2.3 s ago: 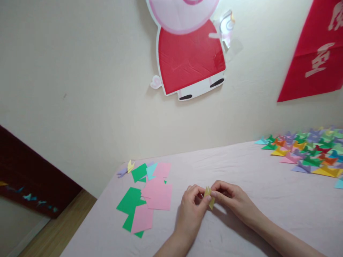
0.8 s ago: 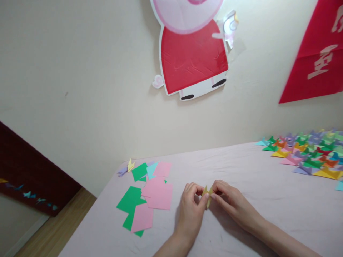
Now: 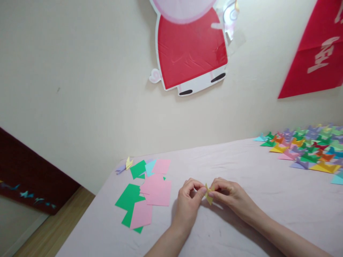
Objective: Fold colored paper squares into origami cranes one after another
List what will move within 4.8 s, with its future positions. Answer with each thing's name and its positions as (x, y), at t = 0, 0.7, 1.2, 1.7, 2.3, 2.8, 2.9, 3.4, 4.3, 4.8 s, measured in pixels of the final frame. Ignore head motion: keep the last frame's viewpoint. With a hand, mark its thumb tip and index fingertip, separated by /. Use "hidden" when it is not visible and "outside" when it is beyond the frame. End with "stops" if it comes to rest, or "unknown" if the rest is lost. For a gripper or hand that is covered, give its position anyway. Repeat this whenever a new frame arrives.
pale yellow origami crane: (208, 194) (212, 193) (209, 191) (211, 194) (212, 186) (216, 180) (215, 180) (215, 179) (217, 186) (216, 185)
left hand: (206, 187)/(205, 193) (208, 188)/(207, 193) (205, 188)/(205, 193) (210, 189)/(208, 195) (214, 194)/(212, 202) (218, 189)/(216, 194) (217, 186)/(216, 194) (214, 185)/(212, 190) (217, 187)/(215, 197) (218, 188)/(215, 195)
right hand: (207, 192)/(212, 201) (208, 189)/(217, 198) (209, 188)/(213, 196) (210, 186)/(215, 193) (214, 180)/(217, 187) (218, 177)/(221, 184) (217, 178)/(219, 184) (215, 180)/(218, 188) (213, 185)/(212, 184) (225, 170)/(220, 175)

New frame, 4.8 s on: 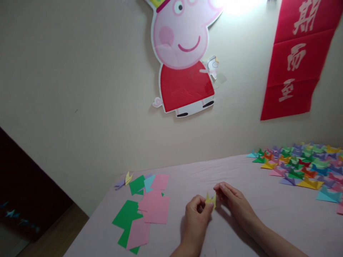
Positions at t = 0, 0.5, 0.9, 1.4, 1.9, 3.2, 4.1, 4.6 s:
left hand: (212, 203)/(210, 211) (209, 199)/(210, 205) (205, 200)/(206, 197) (207, 202)/(207, 202) (208, 199)/(206, 203) (209, 198)/(207, 204) (209, 201)/(209, 207) (207, 199)/(206, 204)
right hand: (217, 185)/(214, 190) (209, 195)/(211, 199) (209, 196)/(213, 201) (209, 197)/(211, 203) (209, 199)/(210, 205) (210, 199)/(208, 203) (208, 197)/(212, 203) (208, 194)/(207, 189)

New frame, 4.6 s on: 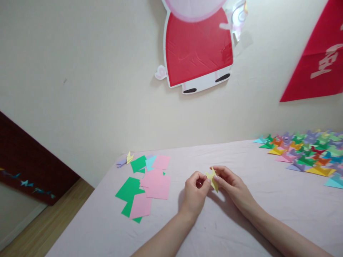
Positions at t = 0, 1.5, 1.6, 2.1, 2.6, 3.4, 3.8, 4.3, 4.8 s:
left hand: (211, 180)/(209, 185) (210, 178)/(208, 184) (209, 178)/(207, 183) (210, 178)/(208, 179) (211, 179)/(202, 178) (215, 184)/(211, 192) (217, 186)/(212, 193) (219, 189)/(213, 196) (218, 187)/(215, 192)
right hand: (214, 175)/(211, 171) (212, 177)/(215, 171) (212, 176)/(213, 173) (211, 176)/(214, 181) (211, 178)/(216, 177) (212, 178)/(216, 186) (214, 176)/(219, 186) (212, 176)/(216, 185) (215, 174)/(220, 183)

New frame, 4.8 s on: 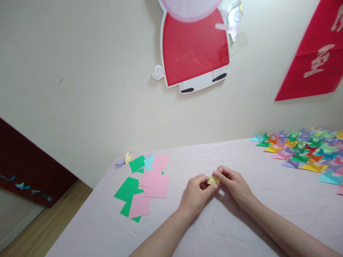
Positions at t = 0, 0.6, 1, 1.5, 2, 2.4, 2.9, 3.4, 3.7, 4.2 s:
pale yellow origami crane: (213, 181) (214, 180) (211, 181) (209, 179) (210, 177) (210, 175) (210, 175) (208, 174) (208, 178) (209, 175)
left hand: (216, 185)/(213, 190) (214, 181)/(212, 186) (214, 185)/(210, 191) (214, 182)/(207, 190) (213, 183)/(210, 189) (211, 181)/(209, 185) (211, 182)/(213, 184) (207, 178)/(211, 183) (205, 179)/(212, 183) (208, 179)/(213, 181)
right hand: (213, 172)/(217, 181) (212, 174)/(218, 182) (212, 173)/(217, 182) (210, 176)/(214, 184) (213, 173)/(215, 180) (215, 171)/(216, 175) (215, 172)/(215, 181) (212, 175)/(210, 181) (211, 177)/(210, 180) (212, 178)/(213, 184)

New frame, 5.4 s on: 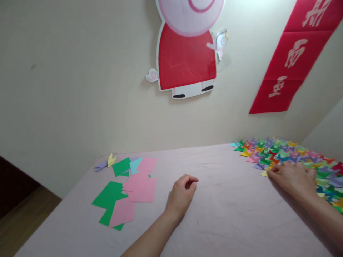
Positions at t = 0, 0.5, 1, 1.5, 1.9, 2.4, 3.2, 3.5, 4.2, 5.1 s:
pink paper square: (143, 189) (143, 189) (143, 189) (143, 189) (143, 187) (141, 186) (191, 206) (206, 212) (204, 207) (204, 206)
left hand: (194, 183)/(198, 182) (194, 184)/(198, 183) (186, 189)/(192, 184) (138, 210)/(141, 186) (142, 195)/(143, 186) (141, 195)/(146, 194) (188, 199)/(185, 190) (197, 206)/(199, 193) (199, 244)/(204, 212) (207, 245)/(206, 216)
right hand: (270, 169)/(272, 175) (286, 156)/(291, 158) (199, 192)/(198, 193) (201, 193)/(199, 193) (204, 192)/(199, 190) (202, 190)/(199, 189) (205, 203)/(195, 206) (218, 217)/(209, 217) (208, 202)/(207, 201) (206, 198)/(207, 204)

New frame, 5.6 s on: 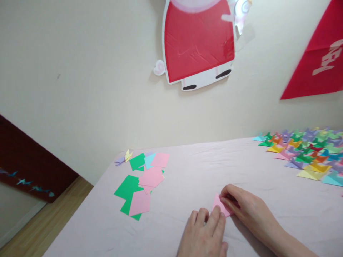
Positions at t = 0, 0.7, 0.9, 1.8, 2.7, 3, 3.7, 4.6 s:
pink paper square: (221, 206) (221, 207) (220, 207) (225, 206) (224, 208) (223, 210) (226, 211) (228, 212)
left hand: (229, 247)/(224, 214) (237, 252)/(229, 215) (240, 254)/(229, 215) (240, 253)/(233, 222) (213, 245)/(220, 222) (213, 246)/(220, 225) outside/(232, 225) outside/(236, 224)
right hand: (223, 197)/(225, 203) (228, 199)/(225, 204) (228, 199)/(224, 203) (244, 208)/(232, 191) (231, 205)/(236, 212) (230, 205)/(235, 215) (230, 202)/(236, 214) (233, 204)/(236, 212)

